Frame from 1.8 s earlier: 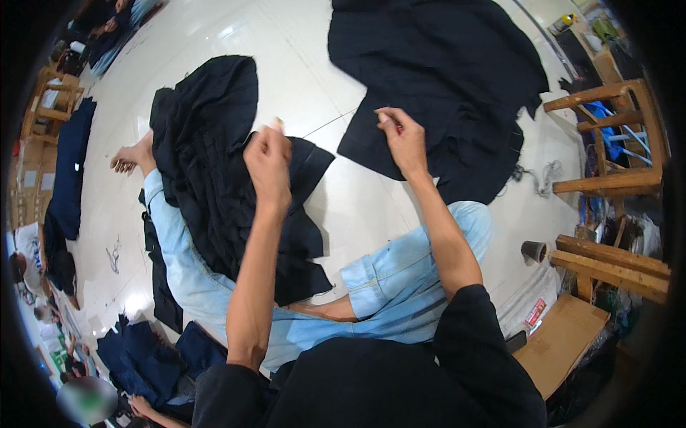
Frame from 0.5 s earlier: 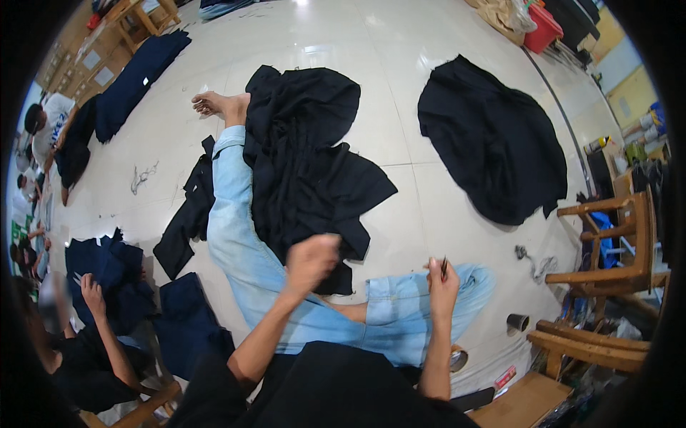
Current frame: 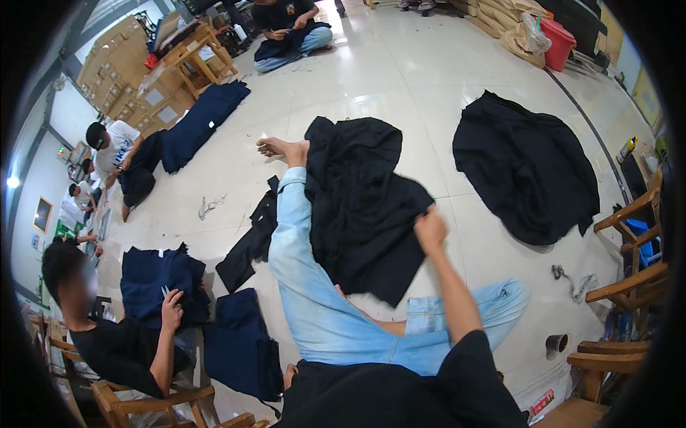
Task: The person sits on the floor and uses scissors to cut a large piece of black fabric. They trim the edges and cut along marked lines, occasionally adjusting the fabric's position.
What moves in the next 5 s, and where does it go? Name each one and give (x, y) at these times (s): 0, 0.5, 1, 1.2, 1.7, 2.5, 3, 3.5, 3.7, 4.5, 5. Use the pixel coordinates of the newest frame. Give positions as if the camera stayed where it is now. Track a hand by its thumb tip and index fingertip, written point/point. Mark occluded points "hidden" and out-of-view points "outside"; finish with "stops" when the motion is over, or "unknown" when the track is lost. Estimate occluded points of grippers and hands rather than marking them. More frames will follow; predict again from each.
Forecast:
large black pleated fabric: (370, 219) (402, 205) (403, 206) (392, 210) (399, 205) (415, 202) (419, 208) (416, 207) (418, 207) (421, 206) (425, 207)
red-handled thread snips: (479, 249) (482, 223) (486, 241) (490, 240) (501, 236) (494, 247) (495, 260) (504, 255) (503, 257) (474, 291) (470, 284)
left hand: (296, 365)/(294, 369) (258, 265)/(246, 255) (357, 293)/(359, 265) (345, 274)/(339, 252) (325, 231)/(321, 212) (459, 248)/(469, 262) (468, 280)/(468, 285) (463, 254)/(471, 266) (467, 263)/(468, 269) (458, 265)/(456, 270) (455, 261)/(454, 266)
right hand: (421, 219)/(430, 213) (484, 226)/(486, 229) (476, 242)/(488, 245) (478, 241)/(486, 244) (487, 236)/(492, 242) (478, 244)/(484, 251) (482, 256)/(487, 263) (493, 253)/(497, 261) (493, 253)/(497, 262) (486, 277)/(468, 283) (477, 270)/(460, 278)

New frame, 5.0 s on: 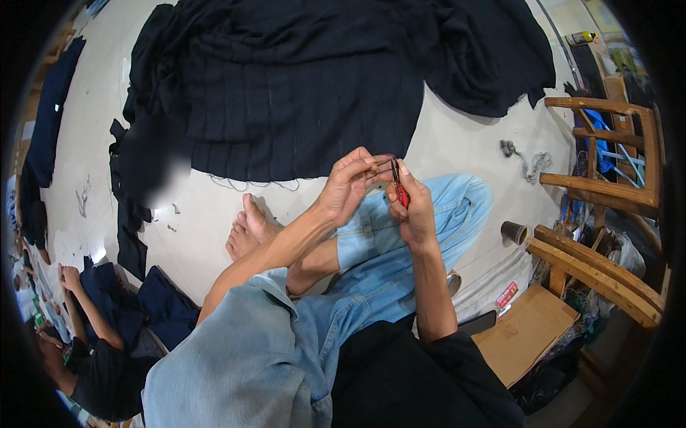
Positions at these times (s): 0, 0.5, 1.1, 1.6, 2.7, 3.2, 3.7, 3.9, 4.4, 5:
red-handled thread snips: (400, 186) (402, 190) (426, 151) (412, 179) (389, 188) (383, 172) (420, 164) (423, 160) (387, 199) (376, 190)
left hand: (371, 157)/(370, 165) (382, 166)/(381, 173) (386, 180)/(386, 167) (379, 178)/(375, 176) (373, 166)/(374, 167) (370, 151)/(373, 156) (367, 184)/(369, 165) (363, 173)/(363, 169) (360, 171)/(362, 175) (358, 173)/(360, 177)
right hand: (407, 165)/(383, 178) (406, 171)/(388, 185) (428, 144)/(414, 159) (415, 161)/(392, 175) (391, 169)/(374, 182) (368, 171)/(367, 162) (403, 156)/(395, 164) (404, 152)/(398, 162) (398, 177)/(374, 189) (378, 170)/(361, 184)

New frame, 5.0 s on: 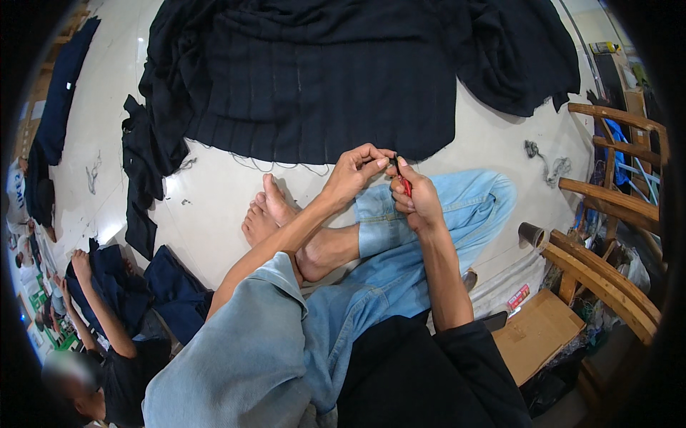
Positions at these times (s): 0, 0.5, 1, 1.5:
red-handled thread snips: (403, 179) (443, 154) (401, 167) (407, 170)
left hand: (386, 160)/(388, 165) (353, 174)/(357, 144) (370, 166)/(374, 159) (368, 180)/(369, 178)
right hand: (406, 158)/(387, 172) (434, 155)/(420, 158) (386, 168)/(391, 178) (403, 163)/(393, 174)

